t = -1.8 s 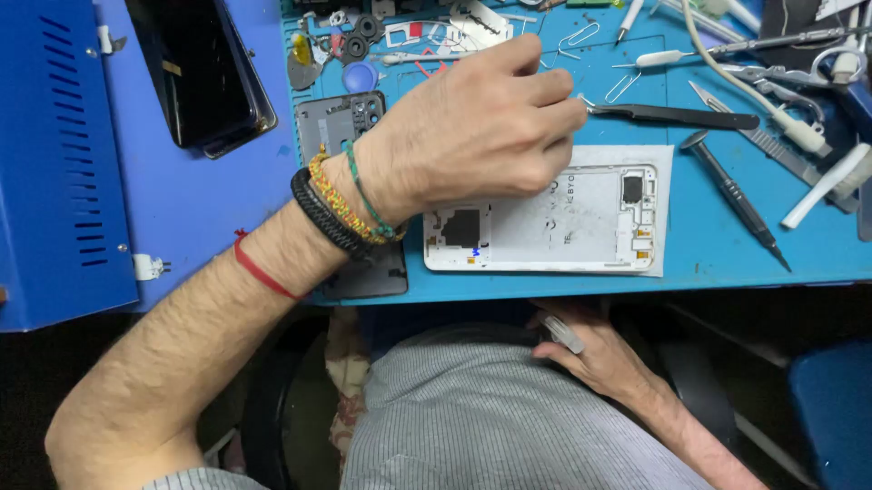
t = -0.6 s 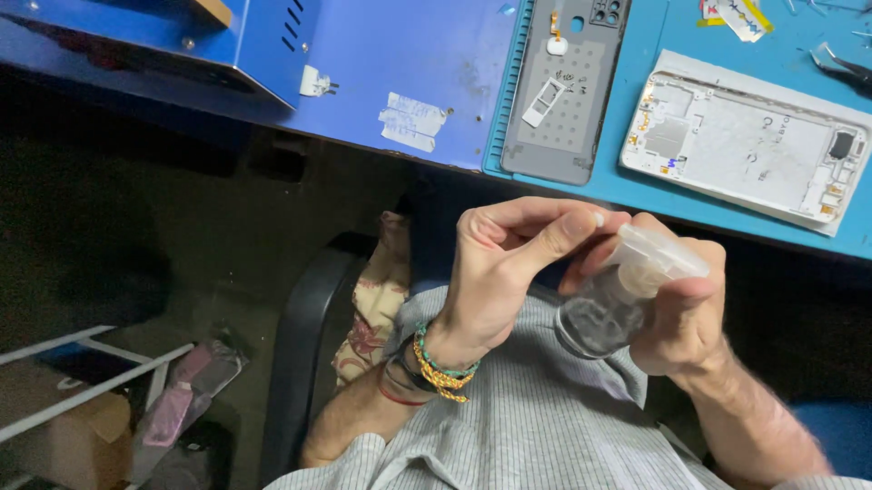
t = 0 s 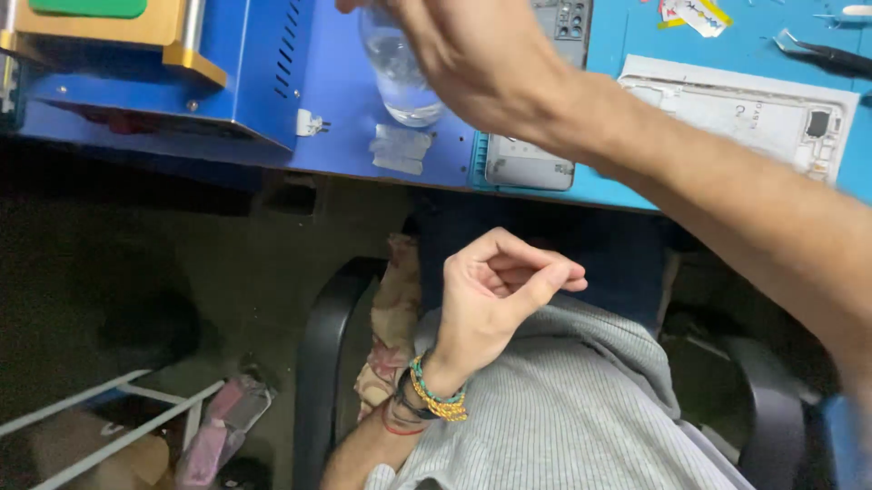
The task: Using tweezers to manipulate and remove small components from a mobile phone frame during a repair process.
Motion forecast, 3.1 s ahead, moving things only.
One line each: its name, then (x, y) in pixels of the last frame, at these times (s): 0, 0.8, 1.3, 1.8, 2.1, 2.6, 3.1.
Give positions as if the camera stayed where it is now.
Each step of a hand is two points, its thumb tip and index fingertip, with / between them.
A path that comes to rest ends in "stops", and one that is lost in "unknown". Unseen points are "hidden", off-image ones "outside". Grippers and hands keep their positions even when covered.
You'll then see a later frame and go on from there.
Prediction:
clear spray bottle: (519, 200) (365, 57) stops
black curved tweezers: (834, 59) (834, 59) (860, 35) outside outside outside outside
left hand: (565, 269)/(551, 271) (737, 162)/(732, 146) (764, 67)/(742, 75) (799, 22)/(782, 20) (755, 13)/outside outside outside

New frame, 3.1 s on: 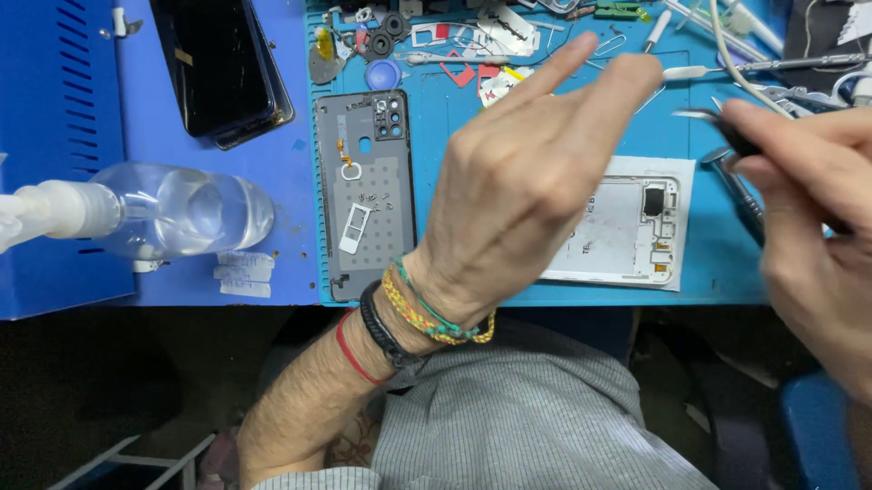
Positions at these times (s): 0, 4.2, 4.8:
black curved tweezers: (743, 140) hidden (737, 260)
white phone frame: (579, 231) (424, 291) (547, 219)
left hand: (609, 94)/(650, 86) (613, 266)/(614, 229) (551, 217)/(583, 153)
right hand: (754, 153)/(739, 104) (665, 291)/(686, 321) (746, 280)/(742, 243)

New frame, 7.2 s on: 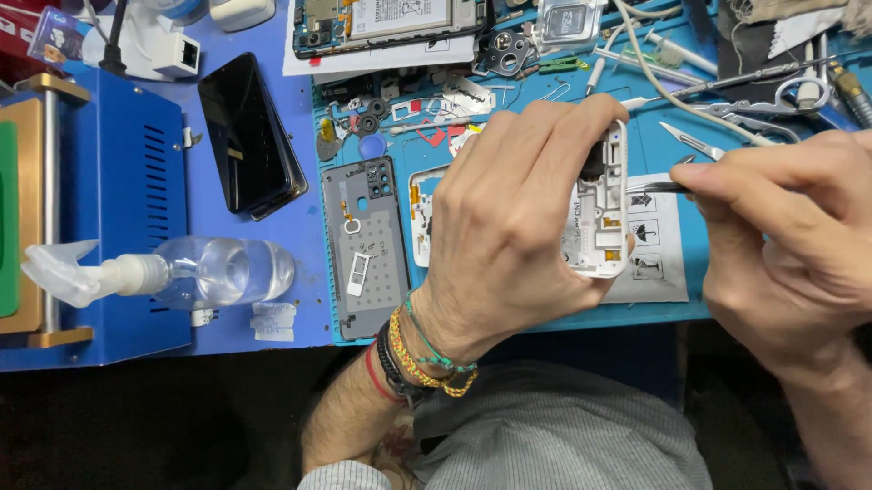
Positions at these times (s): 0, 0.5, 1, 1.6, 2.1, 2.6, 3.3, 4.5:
black curved tweezers: (674, 186) (685, 191) (707, 159) (693, 188) (691, 193) (692, 189) (703, 253) (681, 222)
white phone frame: (525, 211) (509, 207) (501, 203) (500, 206) (498, 207) (503, 214) (550, 251) (439, 204)
tiny cotton wad: (628, 188) (641, 194) (660, 167) (640, 194) (637, 198) (641, 194) (644, 253) hidden
left hand: (616, 223)/(613, 116) (611, 195)/(610, 112) (604, 191)/(601, 112) (594, 187)/(601, 112) (595, 190)/(597, 119) (617, 209)/(599, 126) (597, 312)/(624, 318) (524, 174)/(542, 103)
right hand: (698, 170)/(684, 169) (707, 174)/(697, 176) (744, 150)/(715, 156) (719, 178)/(703, 173) (713, 174)/(698, 181) (712, 176)/(700, 175) (748, 269)/(735, 245) (682, 219)/(661, 190)

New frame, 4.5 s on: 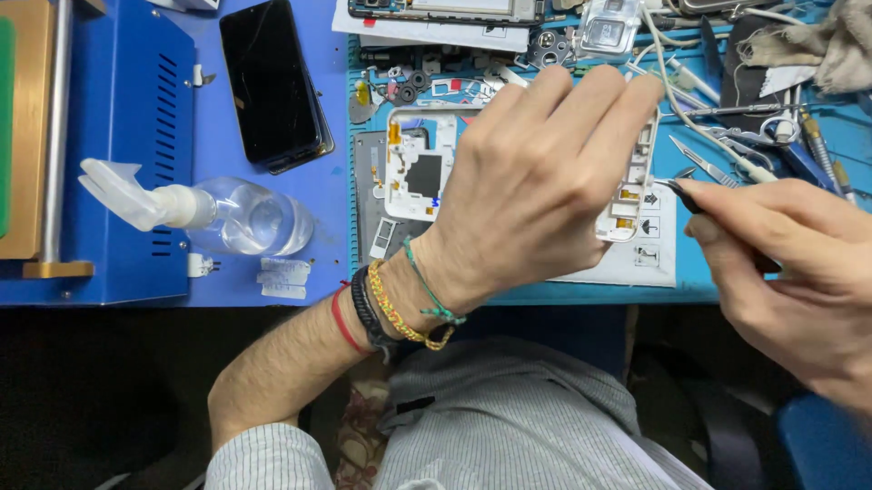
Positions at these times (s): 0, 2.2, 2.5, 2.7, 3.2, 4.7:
black curved tweezers: (702, 211) hidden (750, 234) (730, 240) hidden (805, 184)
white phone frame: (518, 166) (573, 229) (598, 221) (590, 223) (543, 197) (534, 177)
left hand: (603, 149)/(643, 87) (584, 270)/(667, 199) (660, 254)/(730, 187) (679, 265)/(723, 187) (647, 240)/(690, 155) (589, 170)/(636, 128)
right hand: (701, 209)/(691, 182) (777, 259)/(751, 210) (769, 291)/(779, 214) (762, 275)/(760, 221) unknown

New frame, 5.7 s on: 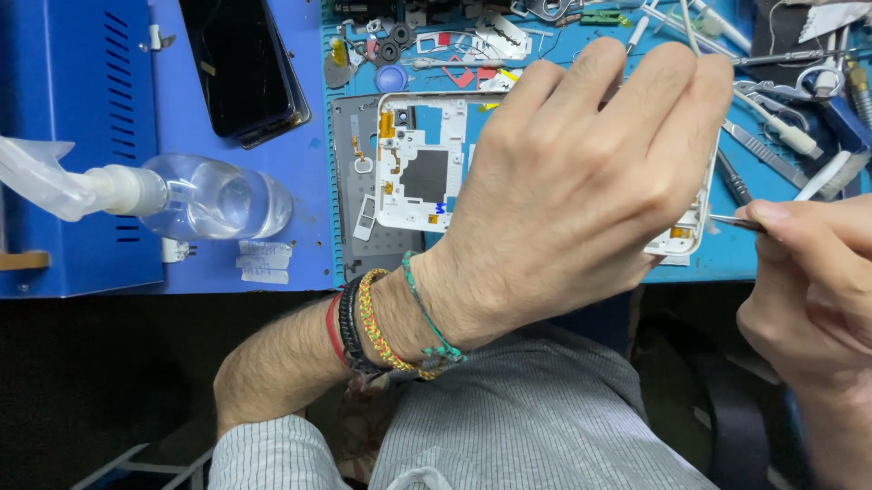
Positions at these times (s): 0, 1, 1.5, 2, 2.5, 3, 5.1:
black curved tweezers: (753, 225) (739, 234) (745, 236) (751, 237) (767, 203) (731, 207) hidden
white phone frame: (542, 166) (524, 152) (565, 278) (538, 175) (509, 123) (524, 188) (521, 187)
left hand: (664, 115)/(697, 69) (658, 110)/(701, 67) (644, 371)/(596, 358) (632, 178)/(668, 164) (673, 47)/(689, 15) (663, 240)/(604, 117) (577, 208)/(553, 137)
right hand: (777, 209)/(759, 216) (750, 242)/(732, 212) unknown

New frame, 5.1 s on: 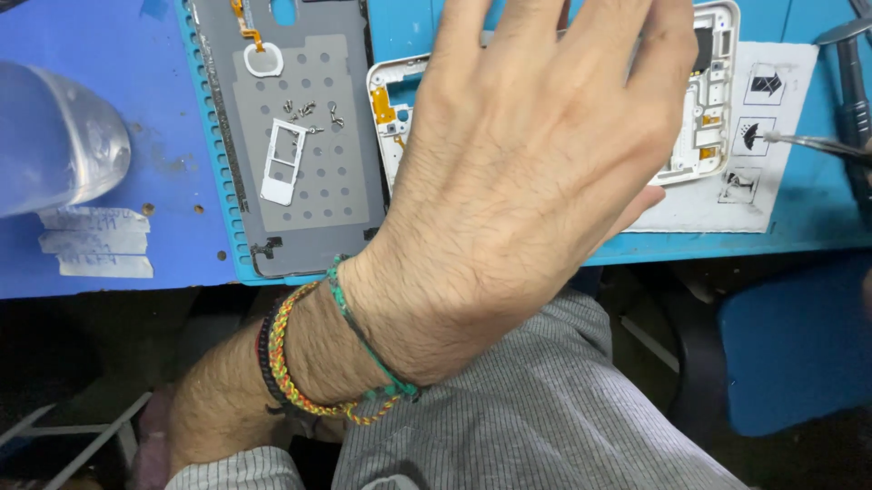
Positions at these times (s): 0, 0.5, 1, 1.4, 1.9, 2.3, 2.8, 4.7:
black curved tweezers: hidden (785, 186) outside outside outside outside outside hidden
white phone frame: (552, 116) (548, 114) (673, 103) outside outside outside hidden outside
tiny cotton wad: hidden hidden (829, 144) (850, 113) outside outside hidden hidden
left hand: (629, 151)/(643, 22) (664, 188)/(713, 22) unknown

